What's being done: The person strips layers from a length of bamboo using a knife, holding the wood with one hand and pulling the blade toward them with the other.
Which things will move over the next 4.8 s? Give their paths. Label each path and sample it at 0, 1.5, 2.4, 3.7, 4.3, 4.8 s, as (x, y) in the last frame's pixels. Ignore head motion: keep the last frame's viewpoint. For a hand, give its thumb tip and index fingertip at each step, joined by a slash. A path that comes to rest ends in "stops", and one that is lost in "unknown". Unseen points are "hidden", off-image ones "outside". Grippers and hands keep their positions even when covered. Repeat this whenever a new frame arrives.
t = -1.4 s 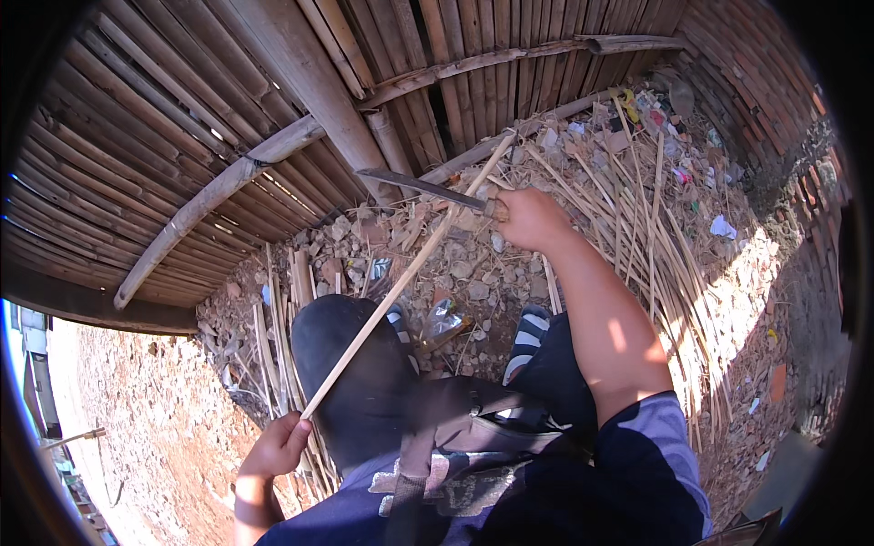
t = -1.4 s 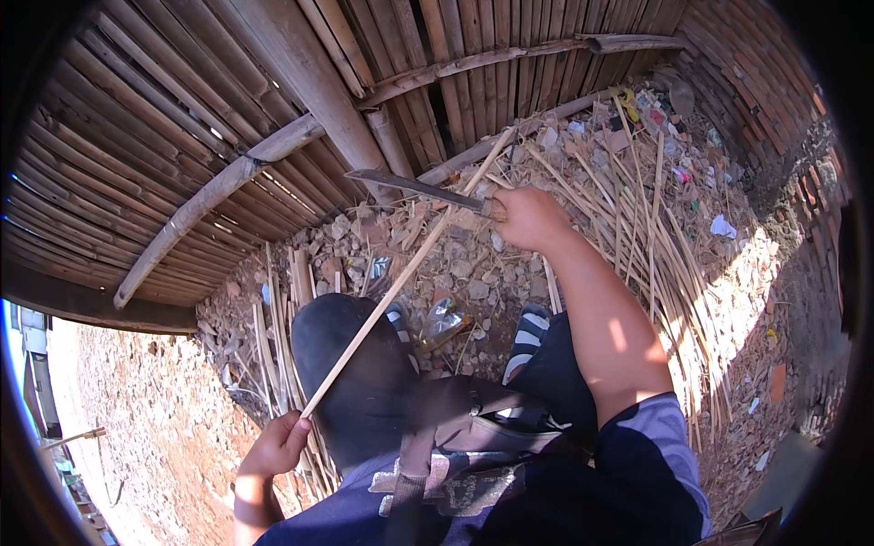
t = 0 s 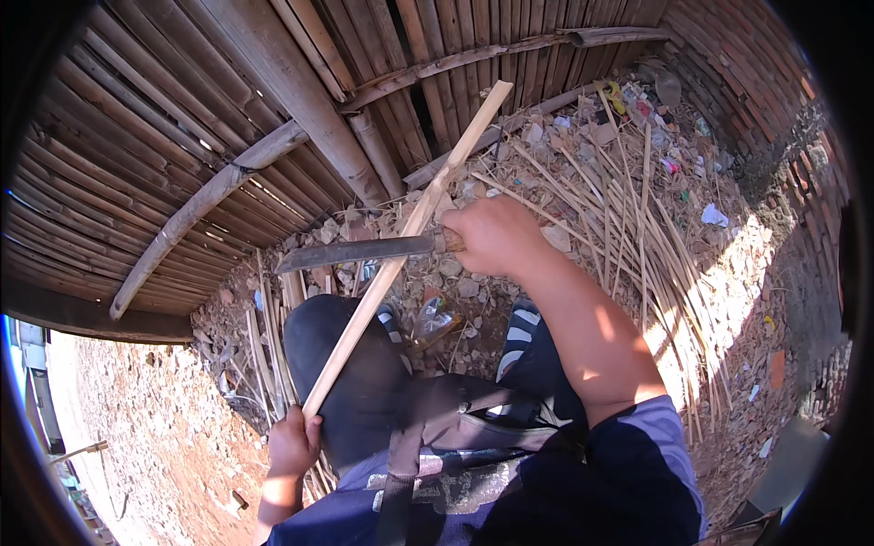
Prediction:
long flat bamboo strip: (402, 250) (396, 243) (402, 239) (392, 230) (402, 227) (400, 221)
long knife with wooden handle: (386, 248) (385, 256) (436, 167) (368, 246) (384, 235) (404, 171)
left hand: (318, 413)/(301, 419) (315, 408)/(299, 415) (316, 398)/(302, 406) (312, 400)/(299, 408) (315, 395)/(301, 406) (318, 393)/(302, 404)
right hand: (471, 240)/(461, 223) (461, 257)/(459, 241) (490, 205)/(491, 193) (454, 261)/(446, 243) (464, 246)/(458, 223) (473, 216)/(475, 193)

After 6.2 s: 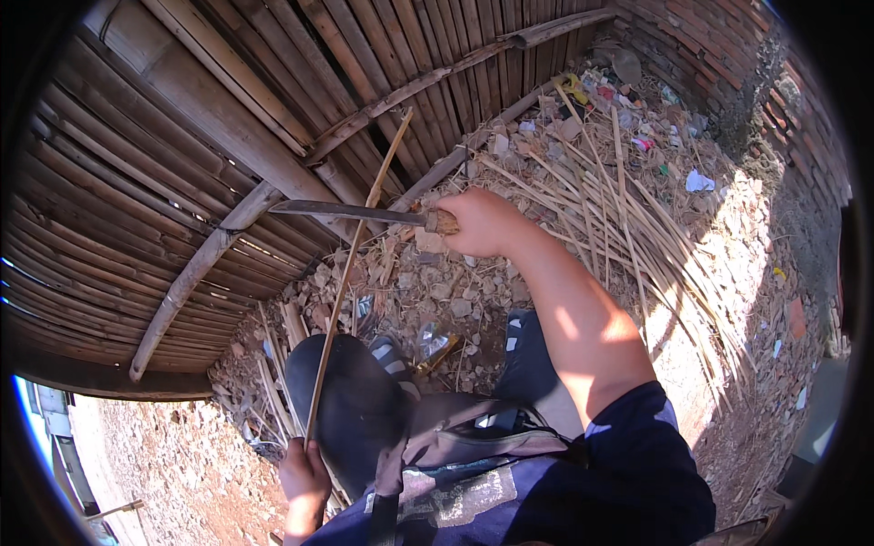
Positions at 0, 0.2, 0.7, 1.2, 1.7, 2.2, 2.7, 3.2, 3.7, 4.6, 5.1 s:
long flat bamboo strip: (344, 276) (371, 283) (372, 279) (374, 267) (374, 274) (379, 276) (386, 284) (379, 280) (368, 289) (385, 283) (373, 288)
long knife with wooden handle: (376, 214) (379, 225) (374, 229) (362, 253) (349, 301) (343, 301) (346, 323) (361, 271) (368, 254) (440, 155) (391, 223)
left hand: (311, 443)/(306, 447) (319, 443)/(313, 449) (325, 440)/(319, 454) (321, 436)/(320, 452) (322, 437)/(317, 451) (323, 434)/(318, 446) (322, 434)/(317, 446) (318, 430)/(317, 446) (318, 426)/(315, 441) (318, 428)/(312, 439) (312, 422)/(312, 440)
right hand: (447, 246)/(441, 223) (450, 248)/(446, 226) (446, 252)/(438, 229) (435, 261)/(426, 236) (424, 290)/(415, 271) (418, 296)/(406, 280) (419, 310)/(414, 295) (433, 287)/(430, 276) (433, 271)/(430, 261) (478, 209)/(480, 199) (453, 246)/(449, 231)

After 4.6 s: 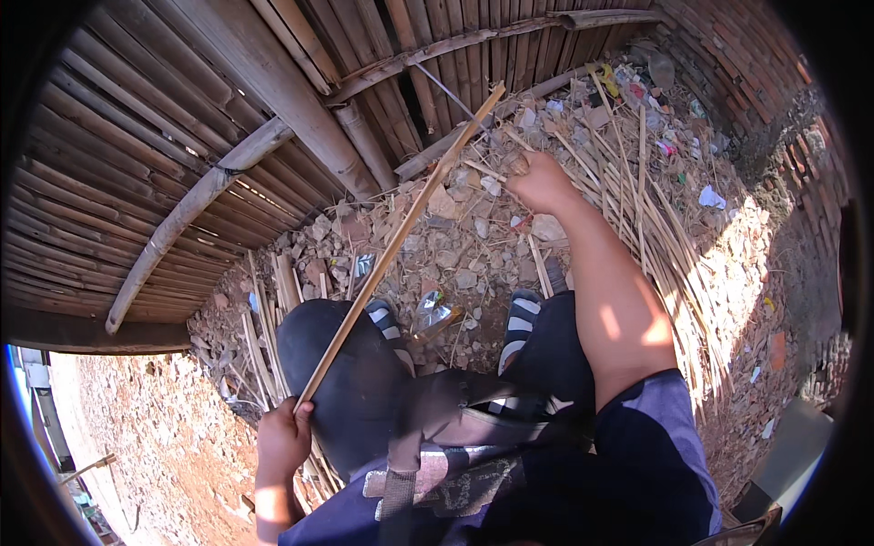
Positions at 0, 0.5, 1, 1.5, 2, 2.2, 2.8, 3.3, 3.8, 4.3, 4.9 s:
long flat bamboo strip: (395, 246) (381, 250) (385, 243) (377, 262) (353, 260) (347, 258) (356, 247) (361, 236) (362, 240) (372, 245) (401, 255)
long knife with wooden handle: (474, 119) (410, 182) (402, 163) (403, 189) (396, 177) (511, 137) (475, 97) (351, 246) (394, 158) (444, 120) (403, 217)
left hand: (310, 401)/(302, 412) (304, 394)/(302, 412) (303, 399)/(300, 424) (301, 416)/(301, 436) (296, 432)/(297, 452) (292, 447)/(294, 467) (294, 432)/(298, 450) (302, 423)/(301, 438) (300, 416)/(296, 431) stops
right hand: (507, 182)/(508, 171) (474, 216)/(471, 200) (463, 216)/(465, 201) (469, 225)/(469, 208) (460, 209)/(460, 196) (527, 189)/(536, 187) (466, 164)/(471, 159) (437, 247)/(426, 226) (464, 210)/(458, 194) (488, 177)/(486, 162) (492, 229)/(482, 210)

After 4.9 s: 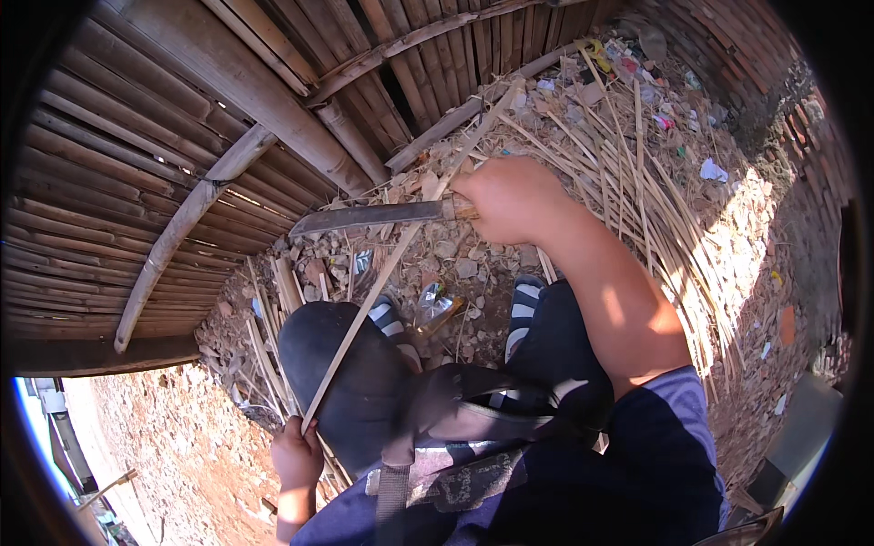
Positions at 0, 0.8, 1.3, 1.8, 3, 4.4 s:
long flat bamboo strip: (400, 250) (380, 231) (377, 243) (384, 230) (384, 233) (377, 228)
long knife with wooden handle: (395, 213) (356, 244) (399, 145) (373, 190) (352, 246) (354, 243)
right hand: (488, 220)/(476, 201) (454, 250)/(446, 242) (469, 189)/(458, 177) (466, 214)/(458, 198) (445, 231)/(442, 218) (444, 243)/(441, 223)

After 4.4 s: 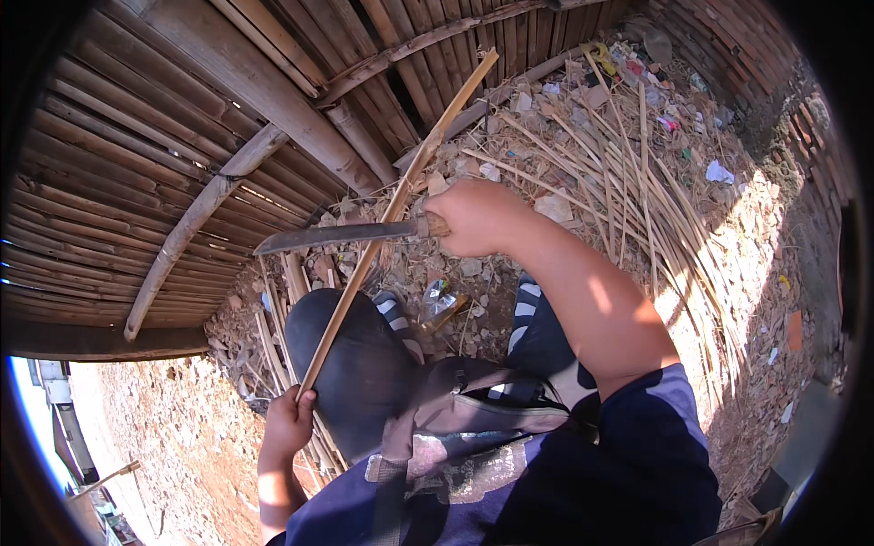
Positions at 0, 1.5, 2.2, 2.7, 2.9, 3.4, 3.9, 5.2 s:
long knife with wooden handle: (365, 232) (378, 184) (371, 218) (458, 76) (455, 78) (381, 194) (379, 193) (389, 170)
right hand: (451, 235)/(449, 216) (462, 203)/(457, 181) (464, 214)/(460, 193) (509, 147)/(512, 130) (506, 146)/(510, 128) (470, 206)/(463, 184) (462, 216)/(454, 196) (466, 204)/(461, 188)

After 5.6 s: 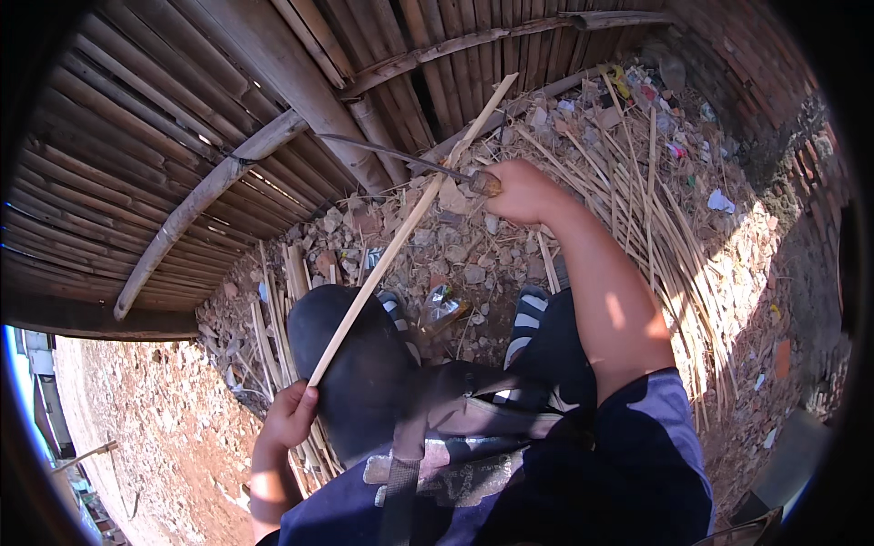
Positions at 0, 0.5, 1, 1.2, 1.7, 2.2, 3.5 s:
long flat bamboo strip: (407, 229) (399, 244) (392, 234) (401, 239) (388, 228) (388, 226) (389, 253)
long knife with wooden handle: (421, 162) (463, 123) (390, 198) (451, 132) (433, 142) (432, 140) (411, 179)
left hand: (312, 389)/(315, 408) (331, 405)/(326, 398) (315, 394)/(314, 410) (318, 389)/(317, 404) (315, 387)/(308, 402) (314, 385)/(308, 405) (307, 415)/(304, 430)
right hand: (490, 208)/(488, 196) (498, 186)/(501, 172) (475, 220)/(472, 203) (499, 183)/(499, 173) (489, 193)/(485, 179) (494, 193)/(490, 179) (476, 223)/(472, 213)

